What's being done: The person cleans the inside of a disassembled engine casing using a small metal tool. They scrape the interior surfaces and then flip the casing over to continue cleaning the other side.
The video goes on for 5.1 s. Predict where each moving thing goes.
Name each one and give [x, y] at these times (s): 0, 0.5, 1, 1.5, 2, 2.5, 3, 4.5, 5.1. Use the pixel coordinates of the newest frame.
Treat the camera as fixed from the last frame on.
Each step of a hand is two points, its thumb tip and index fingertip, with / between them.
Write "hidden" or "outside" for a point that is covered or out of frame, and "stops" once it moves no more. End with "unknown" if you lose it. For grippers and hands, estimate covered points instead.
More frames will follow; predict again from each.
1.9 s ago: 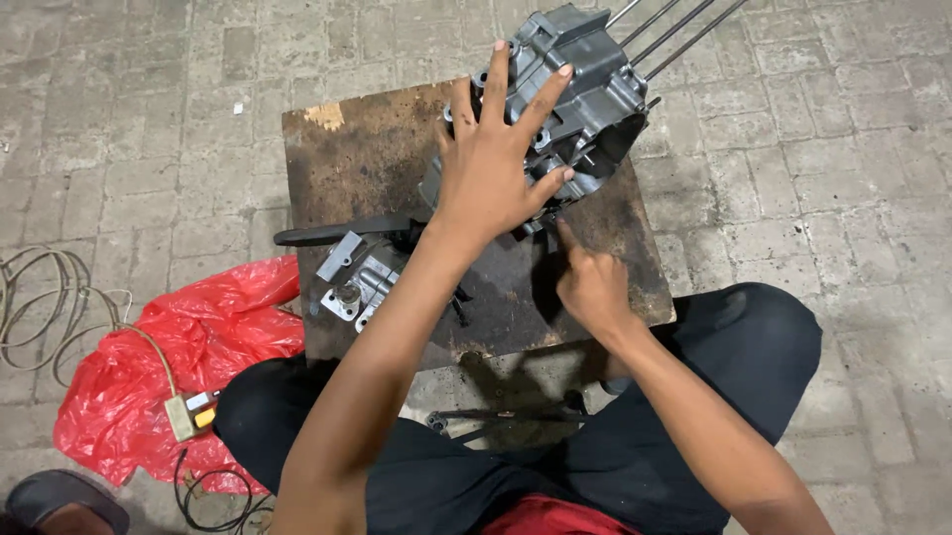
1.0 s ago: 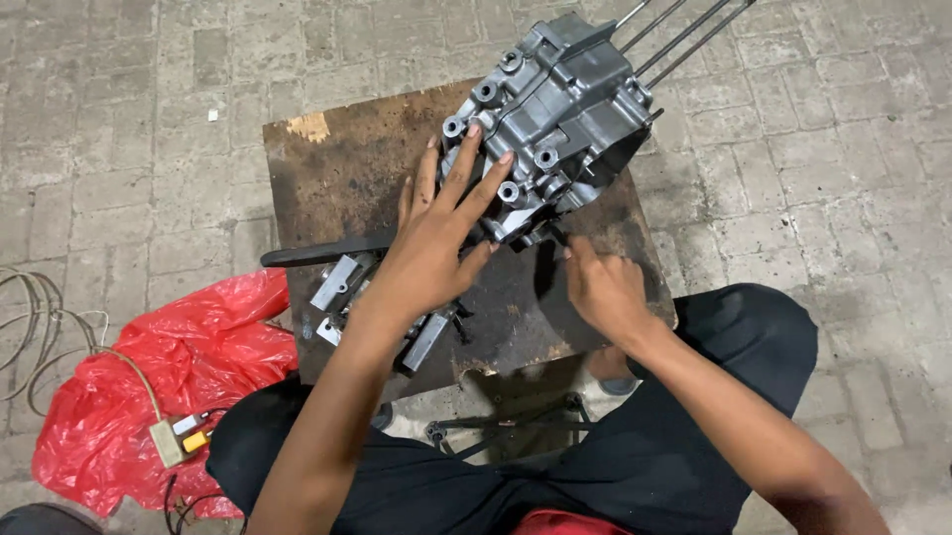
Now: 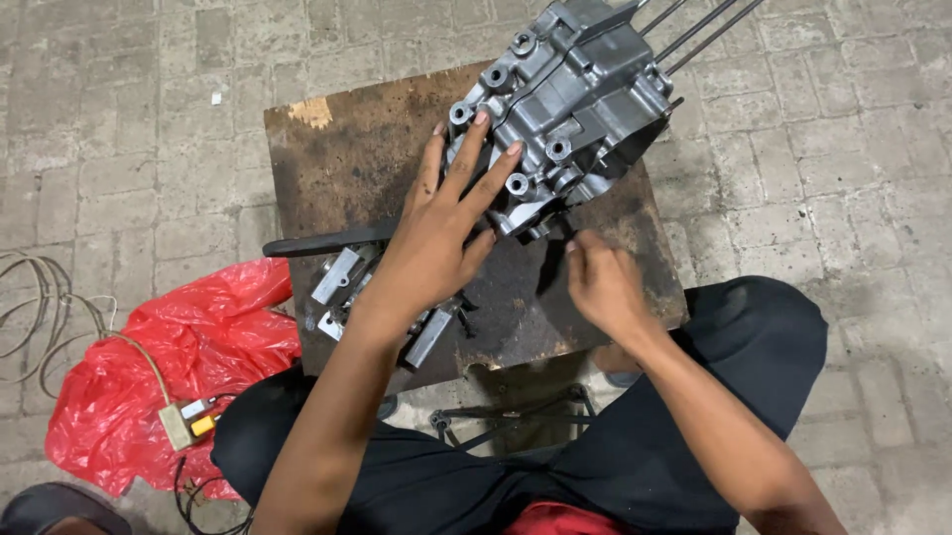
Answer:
small flat metal scraper blade: [568, 230] [563, 234] [563, 239] [572, 234] [561, 243] [565, 246] [562, 245] [547, 252] [546, 253]
right hand: [578, 254]/[573, 260] [572, 257]/[567, 256] [574, 263]/[570, 256] [584, 254]/[585, 265] [569, 262]/[565, 273] [567, 258]/[557, 270] [566, 262]/[554, 269] [551, 262]/[550, 244] [551, 267]/[559, 268]

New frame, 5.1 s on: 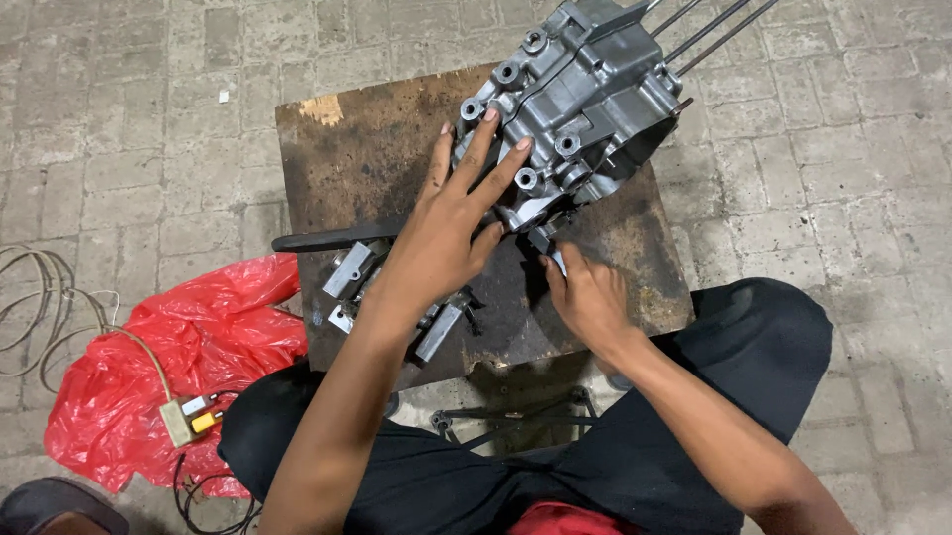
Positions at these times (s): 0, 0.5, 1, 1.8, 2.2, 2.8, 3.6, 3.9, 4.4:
small flat metal scraper blade: [550, 251] [548, 249] [536, 250] [599, 217] [589, 221] [596, 218] [597, 221] [597, 220] [586, 226]
right hand: [555, 265]/[562, 266] [551, 263]/[560, 258] [551, 265]/[549, 275] [607, 234]/[607, 218] [605, 238]/[607, 255] [612, 239]/[608, 244] [604, 240]/[605, 215] [605, 241]/[605, 214] [593, 243]/[587, 224]

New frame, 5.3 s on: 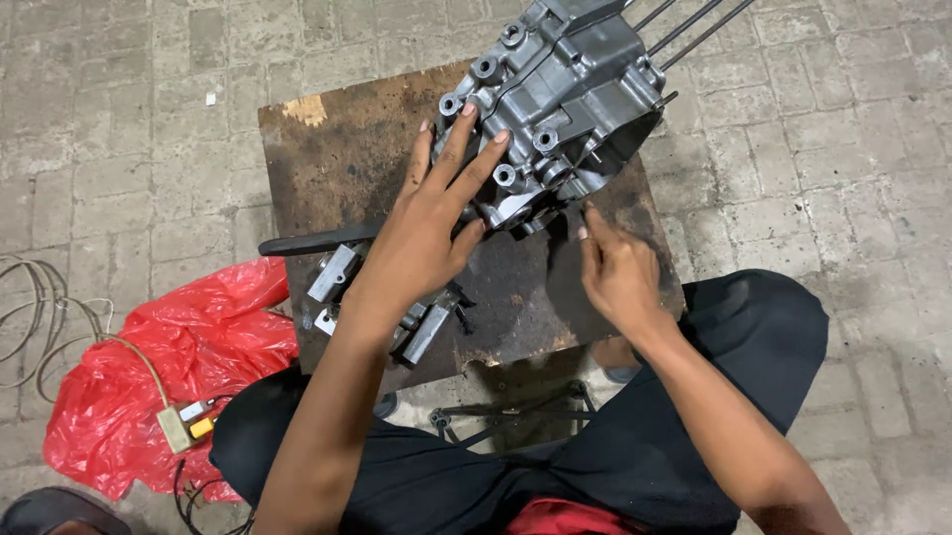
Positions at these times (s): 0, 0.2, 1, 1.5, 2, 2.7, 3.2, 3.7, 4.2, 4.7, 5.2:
silver engine casing with long studs: [550, 106] [549, 106] [551, 104] [551, 103] [550, 106] [552, 114] [563, 125] [558, 139] [537, 173] [522, 171] [519, 163]
small flat metal scraper blade: [583, 217] [577, 221] [581, 232] [579, 215] [569, 217] [606, 198] [590, 173] [600, 146] [602, 139] [586, 124] [577, 116]
left hand: [471, 223]/[503, 138] [468, 224]/[501, 137] [468, 223]/[506, 135] [469, 222]/[506, 135] [467, 224]/[505, 138] [489, 236]/[503, 135] [514, 222]/[516, 88] [523, 210]/[485, 87] [519, 180]/[454, 128] [493, 208]/[440, 148] [498, 207]/[436, 188]
right hand: [589, 234]/[589, 220] [584, 240]/[581, 220] [599, 236]/[576, 237] [594, 234]/[581, 221] [576, 233]/[570, 220] [627, 216]/[611, 216] [597, 189]/[594, 190] [612, 161]/[609, 172] [612, 153]/[607, 164] [599, 139]/[597, 151] [594, 132]/[589, 144]

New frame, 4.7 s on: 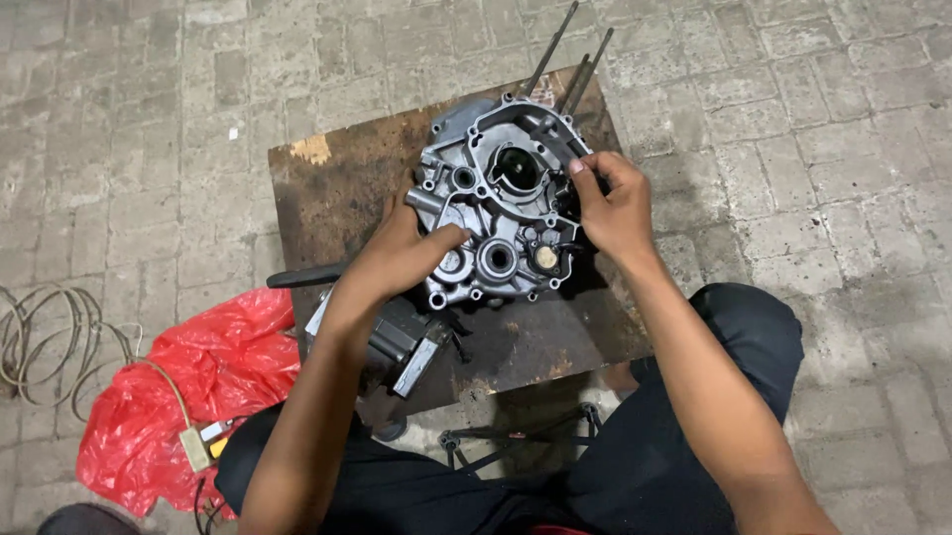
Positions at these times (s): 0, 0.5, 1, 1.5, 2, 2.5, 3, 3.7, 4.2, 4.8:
small flat metal scraper blade: [562, 152] [555, 144] [547, 139] [543, 137] [523, 204] [531, 220] [524, 216] [525, 212] [516, 211] [520, 207]
left hand: [467, 234]/[423, 177] [468, 235]/[418, 215] [482, 259]/[430, 235] [484, 252]/[408, 207] [489, 250]/[378, 170] [482, 253]/[411, 180] stops
right hand: [576, 166]/[574, 177] [571, 159]/[568, 171] [560, 152]/[561, 162] [557, 149]/[559, 157] [526, 208]/[521, 210] [534, 227]/[531, 219] [527, 223]/[518, 219] [536, 225]/[528, 218] [528, 219]/[521, 214] [533, 212]/[526, 207]

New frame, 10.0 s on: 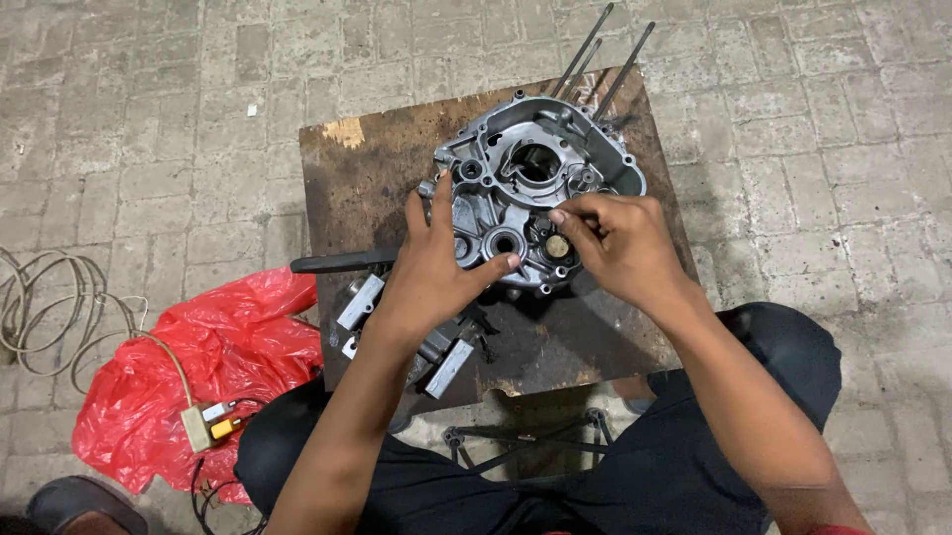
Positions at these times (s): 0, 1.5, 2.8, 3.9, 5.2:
small flat metal scraper blade: [553, 210] [553, 224] [573, 220] [589, 219] [562, 247]
right hand: [564, 220]/[556, 219] [549, 229]/[543, 227] [572, 226]/[567, 222] [583, 228]/[580, 224] [561, 252]/[558, 250]

